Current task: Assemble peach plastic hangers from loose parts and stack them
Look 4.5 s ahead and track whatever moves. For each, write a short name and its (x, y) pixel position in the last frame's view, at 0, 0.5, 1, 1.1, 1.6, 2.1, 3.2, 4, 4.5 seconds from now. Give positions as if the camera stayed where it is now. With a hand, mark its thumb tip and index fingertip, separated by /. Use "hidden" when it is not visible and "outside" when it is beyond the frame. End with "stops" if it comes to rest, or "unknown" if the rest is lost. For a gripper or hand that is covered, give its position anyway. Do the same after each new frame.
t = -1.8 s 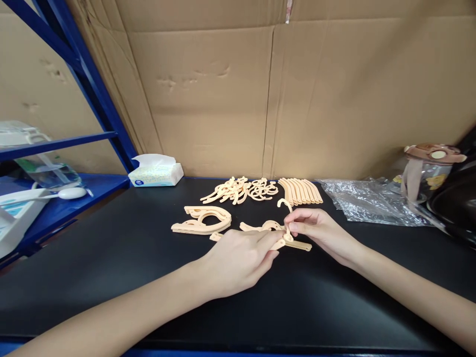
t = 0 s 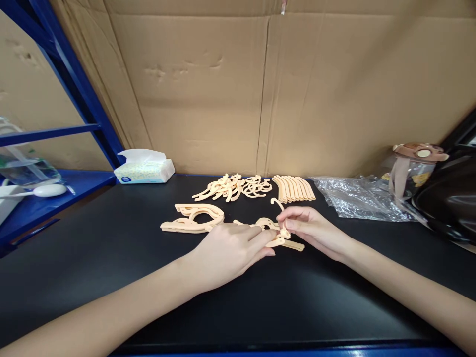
peach plastic hanger hook: (282, 208) (287, 205) (285, 207) (285, 208) (282, 213) (285, 212) (289, 210) (288, 209) (257, 201)
long peach hanger arm: (271, 243) (264, 234) (265, 236) (266, 236) (269, 242) (271, 245) (268, 240) (262, 247) (225, 247)
long peach hanger arm: (289, 244) (289, 244) (289, 244) (289, 244) (289, 244) (289, 244) (289, 244) (289, 244) (267, 238)
left hand: (272, 250)/(272, 238) (267, 242)/(265, 232) (270, 244)/(266, 236) (270, 244)/(266, 238) (271, 250)/(274, 236) (271, 254)/(272, 239) (274, 246)/(267, 235) (266, 248)/(260, 254) (261, 218)/(253, 227)
right hand: (282, 224)/(277, 222) (285, 218)/(281, 217) (283, 221)/(280, 222) (282, 223)/(277, 221) (281, 228)/(276, 232) (281, 229)/(279, 236) (280, 226)/(276, 231) (277, 232)/(277, 237) (276, 242)/(276, 241)

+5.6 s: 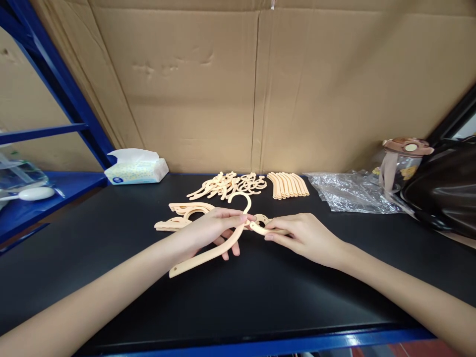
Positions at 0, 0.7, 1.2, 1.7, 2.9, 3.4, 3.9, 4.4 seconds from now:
peach plastic hanger hook: (248, 200) (254, 208) (258, 205) (259, 204) (258, 205) (261, 206) (263, 218) (265, 231)
long peach hanger arm: (212, 254) (210, 260) (216, 256) (218, 255) (218, 260) (234, 252) (254, 245) (265, 258)
long peach hanger arm: (269, 231) (269, 239) (267, 246) (266, 244) (267, 242) (270, 241) (277, 219) (265, 214)
left hand: (253, 217)/(259, 220) (258, 232)/(265, 233) (255, 230)/(264, 233) (256, 229)/(265, 234) (260, 230)/(259, 238) (263, 231)/(265, 237) (263, 241)/(262, 245) (269, 264)/(272, 248)
right hand: (268, 237)/(265, 238) (268, 245)/(264, 247) (266, 249)/(270, 258) (264, 248)/(269, 253) (269, 245)/(270, 248) (268, 246)/(274, 249) (268, 240)/(269, 225) (268, 233)/(268, 230)

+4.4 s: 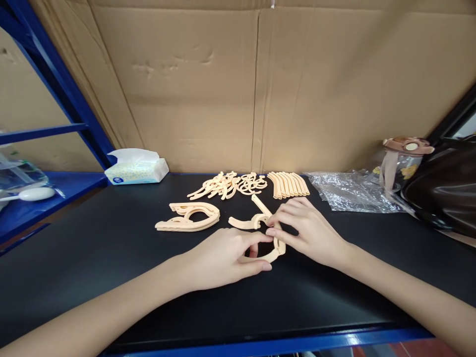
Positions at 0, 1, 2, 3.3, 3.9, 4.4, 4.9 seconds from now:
peach plastic hanger hook: (266, 230) (282, 214) hidden (283, 202) (280, 201) (278, 205) (276, 210)
long peach hanger arm: (266, 258) (285, 243) (282, 243) (270, 229) (270, 232) (270, 236) (274, 239)
long peach hanger arm: (266, 213) (279, 205) (274, 206) (291, 194) (288, 191) (287, 196) (284, 204)
short peach hanger extension: hidden hidden (251, 230) (250, 215) (254, 229) (252, 234) (254, 238)
left hand: (270, 263)/(272, 248) (257, 240)/(263, 234) (248, 232)/(254, 228) (255, 221)/(240, 230) (261, 239)/(249, 238) (257, 242)/(250, 237) (256, 244)/(246, 239)
right hand: (269, 233)/(269, 230) (304, 214)/(290, 216) (286, 215)/(281, 214) (274, 230)/(273, 230) (274, 236)/(269, 234) (273, 240)/(272, 239) (273, 243)/(273, 245)

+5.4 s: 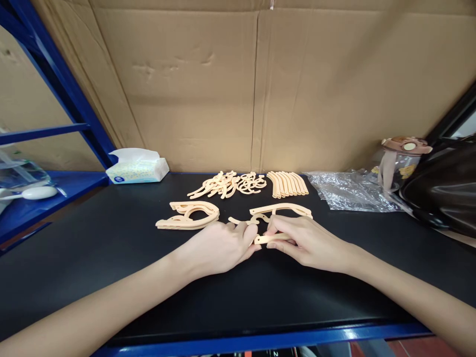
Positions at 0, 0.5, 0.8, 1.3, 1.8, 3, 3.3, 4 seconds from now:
peach plastic hanger hook: (274, 211) (273, 214) (272, 211) (272, 204) (273, 199) (277, 192) stops
long peach hanger arm: (282, 206) (281, 208) (279, 203) (265, 200) (271, 190) (288, 188) (288, 189) (283, 188)
short peach hanger extension: (254, 238) (251, 236) (250, 235) (248, 234) (248, 239) (261, 208) (267, 215) hidden
left hand: (256, 243)/(244, 239) (260, 254)/(245, 247) (258, 249)/(247, 249) (253, 237)/(246, 242) (248, 242)/(245, 245) (256, 237)/(254, 230) (254, 240)/(261, 225) (251, 237)/(266, 233)
right hand: (272, 242)/(274, 244) (271, 244)/(275, 247) (271, 245)/(273, 247) (276, 231)/(277, 227) (280, 207)/(275, 205) (288, 204)/(280, 199) (287, 204)/(281, 202) (285, 209)/(282, 207)

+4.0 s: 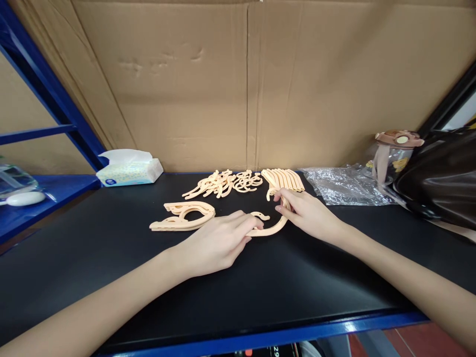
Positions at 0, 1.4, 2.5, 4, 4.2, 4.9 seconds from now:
peach plastic hanger hook: (270, 192) (254, 231) (255, 241) hidden hidden hidden
long peach hanger arm: (270, 231) (238, 248) (235, 236) (231, 217) (231, 217) (231, 212)
long peach hanger arm: (278, 185) (271, 223) (271, 277) (259, 277) (260, 261) (255, 241)
short peach hanger extension: (256, 214) (256, 214) (264, 231) (281, 229) (286, 232) (280, 219)
left hand: (246, 236)/(261, 232) (247, 233)/(223, 241) (237, 229)/(233, 234) (260, 312)/(279, 245) (264, 274)/(274, 243) (251, 246)/(259, 246)
right hand: (280, 206)/(277, 204) (275, 233)/(263, 237) (277, 225)/(264, 229) (278, 235)/(272, 233) (292, 230)/(273, 233) (275, 224)/(273, 220)

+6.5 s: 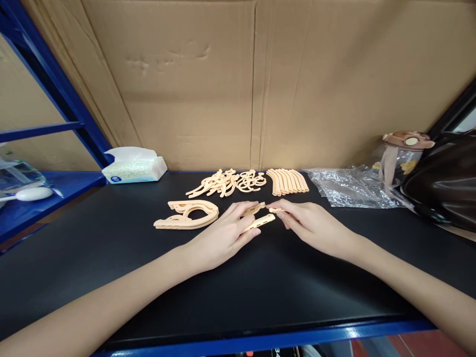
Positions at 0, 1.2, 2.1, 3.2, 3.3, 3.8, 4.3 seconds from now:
long peach hanger arm: (251, 208) hidden (255, 214) (242, 201) (243, 201) (243, 201) hidden
long peach hanger arm: (257, 223) hidden (258, 229) (262, 242) stops
short peach hanger extension: (277, 211) (281, 218) (277, 224) (267, 220) (266, 221) (266, 227) (273, 237)
right hand: (280, 213)/(270, 212) (271, 224)/(284, 233) (274, 228)/(283, 230) (273, 246)/(279, 239) (273, 246)/(281, 241) (273, 247)/(267, 232) (275, 248)/(268, 248)

